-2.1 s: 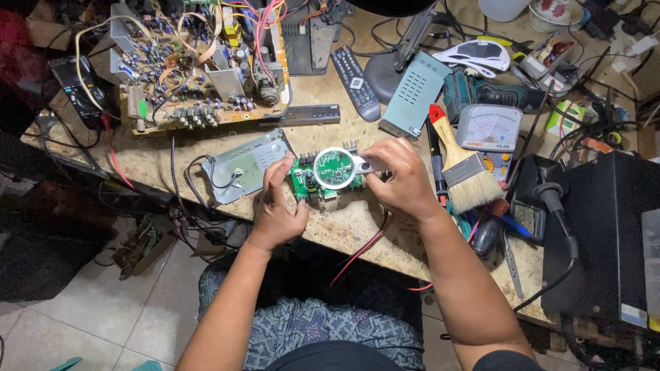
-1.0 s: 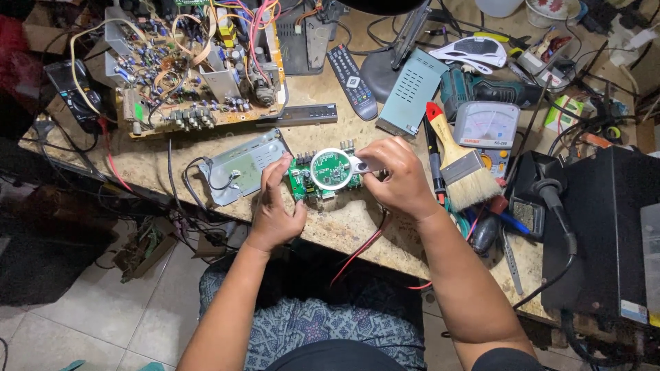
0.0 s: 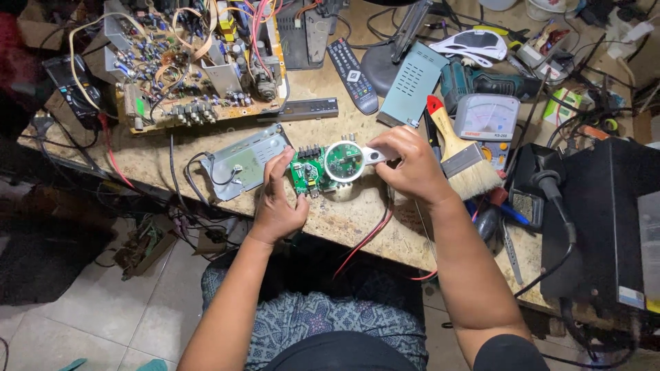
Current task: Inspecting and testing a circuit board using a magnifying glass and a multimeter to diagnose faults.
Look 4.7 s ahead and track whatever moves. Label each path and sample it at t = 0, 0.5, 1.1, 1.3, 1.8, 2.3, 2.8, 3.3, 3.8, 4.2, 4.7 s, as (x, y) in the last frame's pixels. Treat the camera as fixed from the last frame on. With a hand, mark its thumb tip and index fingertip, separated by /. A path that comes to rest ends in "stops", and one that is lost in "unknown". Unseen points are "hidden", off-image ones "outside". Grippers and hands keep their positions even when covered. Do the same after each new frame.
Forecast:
small green circuit board: (322, 170) (323, 171) (320, 176) (320, 177) (327, 184) stops
white magnifying glass: (360, 159) (395, 128) (374, 145) (375, 147) (375, 149) (375, 149) (375, 149) (375, 149) (375, 149) (372, 147) (406, 122)
slim black and red screwdriver: hidden hidden hidden hidden hidden (395, 154) (401, 172) (405, 183) (413, 176) hidden hidden
yellow-tipped utility knife: hidden hidden hidden hidden hidden hidden (402, 164) (406, 168) (416, 166) (410, 177) (410, 177)
left hand: (301, 195)/(291, 155) (302, 199)/(294, 156) (301, 204)/(296, 161) (302, 206)/(302, 164) (311, 218)/(310, 167) (305, 213)/(307, 165) (306, 208)/(299, 162) (302, 205)/(296, 162) stops
right hand: (377, 161)/(370, 144) (394, 150)/(401, 130) (375, 163)/(378, 149) (373, 168)/(380, 152) (399, 157)/(400, 144) (395, 161)/(395, 142) (403, 181)/(404, 162) (409, 198)/(410, 184) (418, 189)/(419, 180) (370, 166)/(386, 150) (402, 144)/(415, 132)

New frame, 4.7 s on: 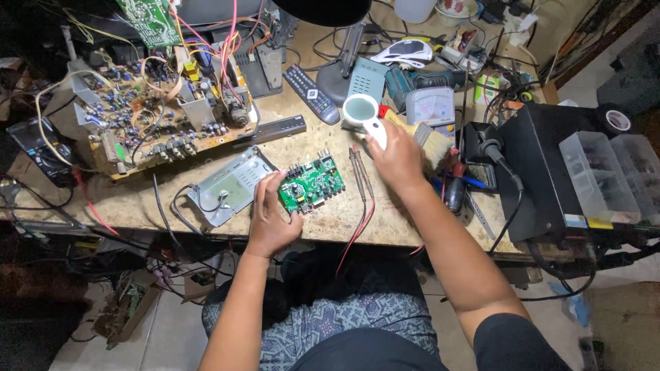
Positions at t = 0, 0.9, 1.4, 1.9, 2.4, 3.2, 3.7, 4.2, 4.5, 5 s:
small green circuit board: (310, 184) (312, 188) (312, 189) (315, 192) (319, 190) (317, 186) (316, 186) (317, 187) (320, 184) (325, 179)
wooden paintbrush with red tip: (421, 135) hidden hidden hidden (406, 96) (455, 69) (452, 66) (454, 82) stops
multimeter probe with red lead: (363, 171) (363, 171) (363, 171) (363, 171) (363, 171) (363, 171) (363, 171) (363, 171) (363, 171) (370, 157)
left hand: (292, 213)/(285, 174) (294, 218)/(288, 172) (295, 217)/(289, 173) (298, 219)/(291, 174) (300, 218)/(293, 173) (298, 214)/(292, 172) (299, 214)/(293, 174) (303, 214)/(293, 175) (311, 211)/(298, 175) (314, 207)/(307, 183)
right hand: (369, 138)/(378, 127) (376, 130)/(387, 112) (381, 172)/(394, 148) (410, 203)/(422, 164) (398, 121)/(412, 95) (449, 78)/(464, 70) (436, 61)/(445, 53) (335, 154)/(334, 147) (338, 155)/(335, 146) (360, 177)/(358, 157)

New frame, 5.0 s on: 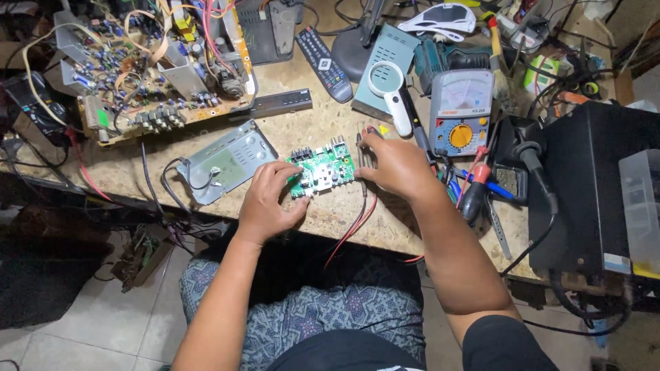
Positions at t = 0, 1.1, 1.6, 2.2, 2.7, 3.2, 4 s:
multimeter probe with black lead: (361, 158) (354, 141) (264, 156) (271, 152) (280, 157) stops
multimeter probe with red lead: (370, 155) (359, 132) (348, 113) (353, 121) (353, 128) (351, 129) (348, 131)
left hand: (307, 199)/(301, 172) (349, 156)/(352, 135) (279, 141)/(275, 136) (289, 151)/(291, 152) (296, 150)/(295, 149) (300, 152)/(300, 150) (299, 154)/(301, 153)
right hand: (362, 172)/(363, 148) (368, 162)/(364, 130) (360, 146)/(351, 101) (352, 118)/(346, 118) (346, 130)/(343, 131) (345, 134)/(343, 135) (345, 135)/(342, 137)

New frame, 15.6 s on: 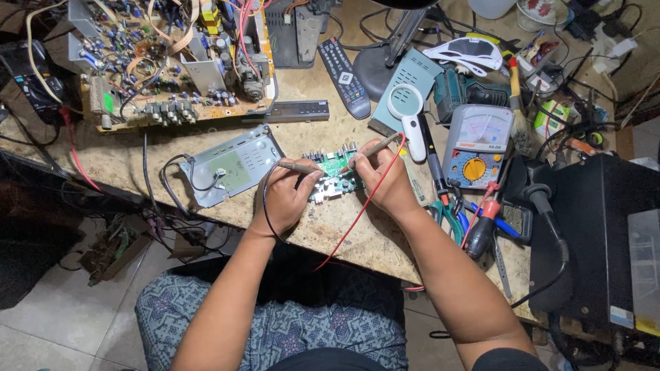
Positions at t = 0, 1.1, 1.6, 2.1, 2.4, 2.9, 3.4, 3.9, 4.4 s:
multimeter probe with black lead: (301, 168) (301, 167) (299, 167) (299, 167) (299, 167) (308, 175) (312, 181) stops
multimeter probe with red lead: (374, 149) (375, 149) (374, 149) (374, 149) (374, 149) (363, 168) (363, 178) stops
right hand: (357, 153)/(355, 155) (357, 153)/(355, 155) (356, 153)/(354, 155) (357, 152)/(355, 155) (356, 153)/(354, 155) (348, 170)/(349, 171) (347, 175)/(350, 176) stops

